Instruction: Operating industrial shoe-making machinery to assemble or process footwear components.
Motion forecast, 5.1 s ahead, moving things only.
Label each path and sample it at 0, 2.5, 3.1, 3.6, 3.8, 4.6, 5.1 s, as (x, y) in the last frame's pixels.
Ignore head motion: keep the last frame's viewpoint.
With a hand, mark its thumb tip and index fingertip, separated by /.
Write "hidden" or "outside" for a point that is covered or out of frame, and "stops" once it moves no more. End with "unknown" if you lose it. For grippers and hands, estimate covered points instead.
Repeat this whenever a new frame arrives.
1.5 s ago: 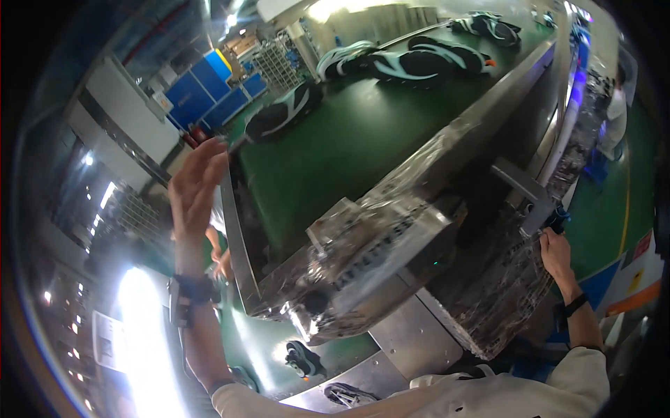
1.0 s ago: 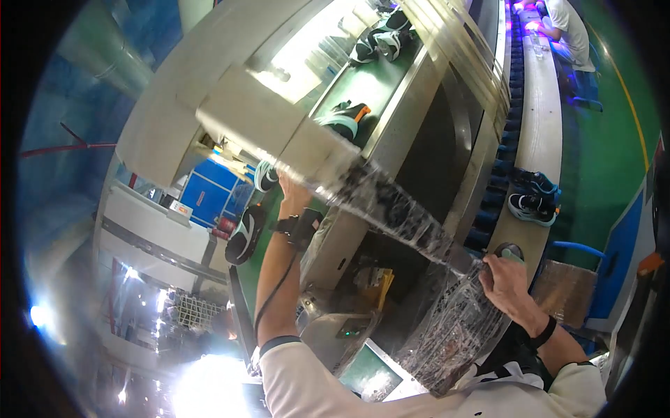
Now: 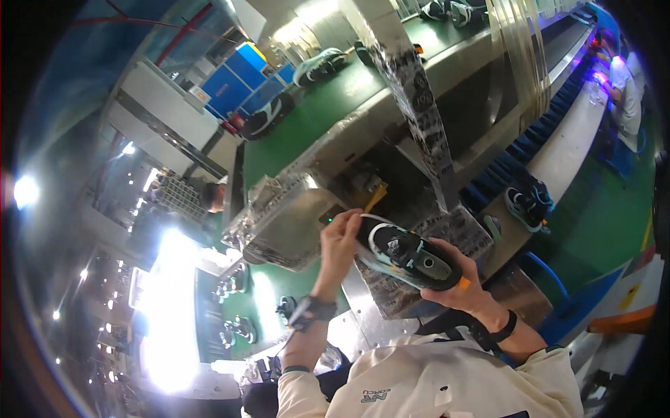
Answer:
black and mint sneaker: hidden hidden (527, 406) (439, 414) (397, 386) (305, 306) (305, 306)

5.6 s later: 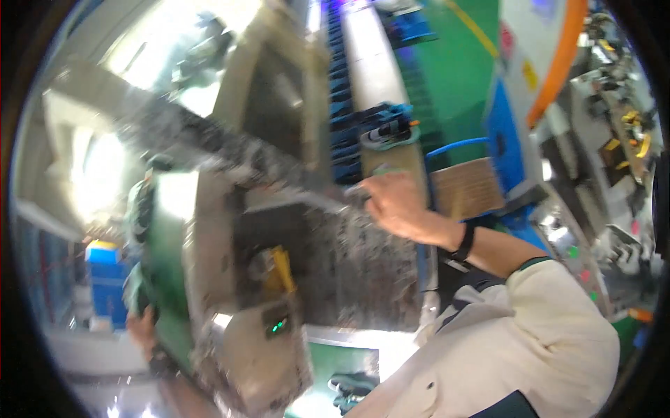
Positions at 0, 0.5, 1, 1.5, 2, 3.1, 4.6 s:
black and mint sneaker: (137, 293) (309, 312) (384, 270) (361, 271) (535, 260) (654, 219) hidden
black and mint sneaker: hidden hidden hidden (644, 199) (644, 199) (644, 205) (399, 344)
left hand: (149, 299)/(140, 300) (277, 363)/(247, 343) (388, 276)/(337, 262) (375, 282)/(322, 274) (510, 273)/(498, 247) (635, 209)/(633, 205) (403, 358)/(402, 355)
right hand: (375, 198)/(372, 181) (385, 278)/(334, 209) (417, 277)/(384, 224) (387, 274)/(368, 248) (534, 277)/(544, 230) unknown

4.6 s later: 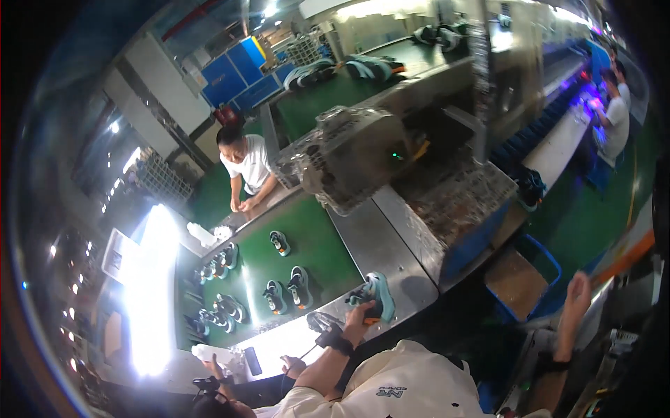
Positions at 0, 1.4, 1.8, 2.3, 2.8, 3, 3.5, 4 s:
black and mint sneaker: (374, 298) (287, 238) stops
black and mint sneaker: (375, 69) (395, 67) (502, 152) (583, 382) hidden hidden hidden hidden
left hand: (372, 301)/(371, 301) (385, 217)/(410, 199) (495, 152)/(512, 147) (578, 382)/(579, 378) unknown
right hand: (572, 284)/(577, 276) (420, 73)/(399, 42) (518, 205)/(551, 145) (567, 404)/(585, 399) unknown

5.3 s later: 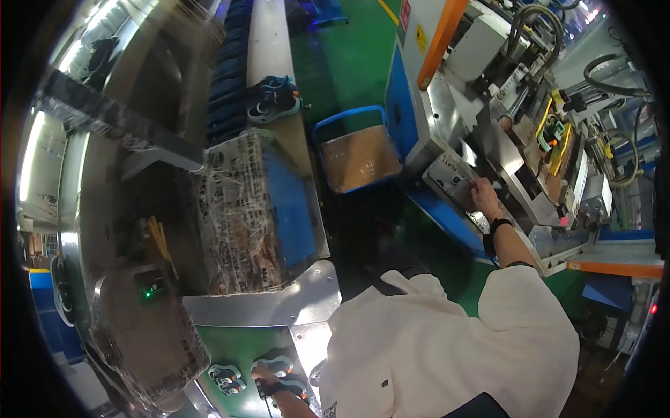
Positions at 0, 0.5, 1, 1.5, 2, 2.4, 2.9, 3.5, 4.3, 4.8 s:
black and mint sneaker: (63, 293) (63, 293) (63, 293) (63, 293) (63, 293) (72, 292) (69, 285) (205, 241) (213, 218) (206, 180)
left hand: (275, 365)/(269, 359) (364, 413)/(267, 369) unknown
right hand: (475, 187)/(476, 181) (476, 183)/(480, 183) (407, 111)/(406, 105) (214, 169)/(200, 164) (238, 162)/(227, 155) (239, 169)/(229, 159) (238, 174)/(227, 164) (238, 263)/(187, 210) (226, 219)/(202, 193) (238, 204)/(231, 164)

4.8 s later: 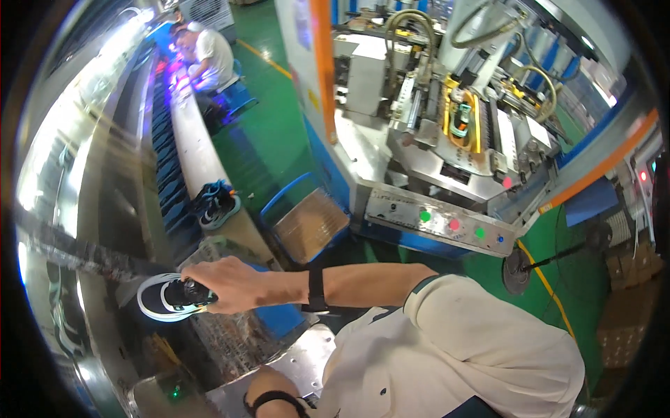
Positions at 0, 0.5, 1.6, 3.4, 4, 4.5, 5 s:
black and mint sneaker: (180, 297) (474, 156) (474, 121) hidden hidden hidden hidden
black and mint sneaker: (461, 118) hidden (457, 142) outside outside stops
black and mint sneaker: hidden hidden hidden hidden (107, 404) (85, 363) (357, 196)
right hand: (210, 307)/(192, 278) (499, 171)/(500, 151) (481, 110)/(490, 111) (76, 321)/(60, 341) unknown

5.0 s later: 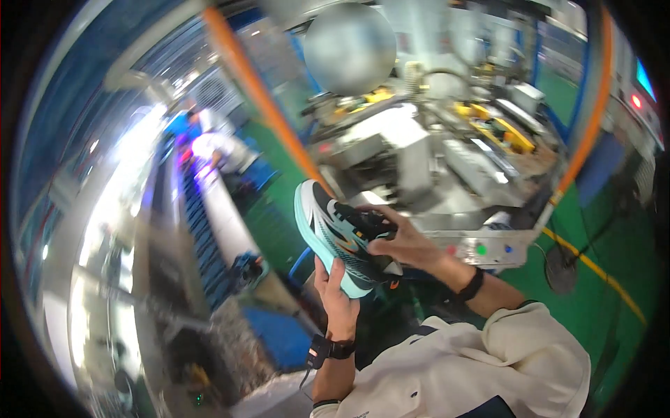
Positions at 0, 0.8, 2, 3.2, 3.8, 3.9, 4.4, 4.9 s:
black and mint sneaker: (343, 238) (569, 178) (449, 136) hidden hidden hidden hidden hidden
black and mint sneaker: hidden (456, 145) (375, 288) outside stops
left hand: (339, 260)/(334, 241) (466, 150)/(443, 148) (387, 316)/(377, 317) outside unknown
right hand: (367, 248)/(360, 209) (576, 187)/(583, 175) (440, 164)/(437, 160) (281, 253)/(277, 248) (238, 307)/(238, 301) (240, 315)/(230, 308) (237, 328)/(230, 317) (229, 327)/(210, 309)

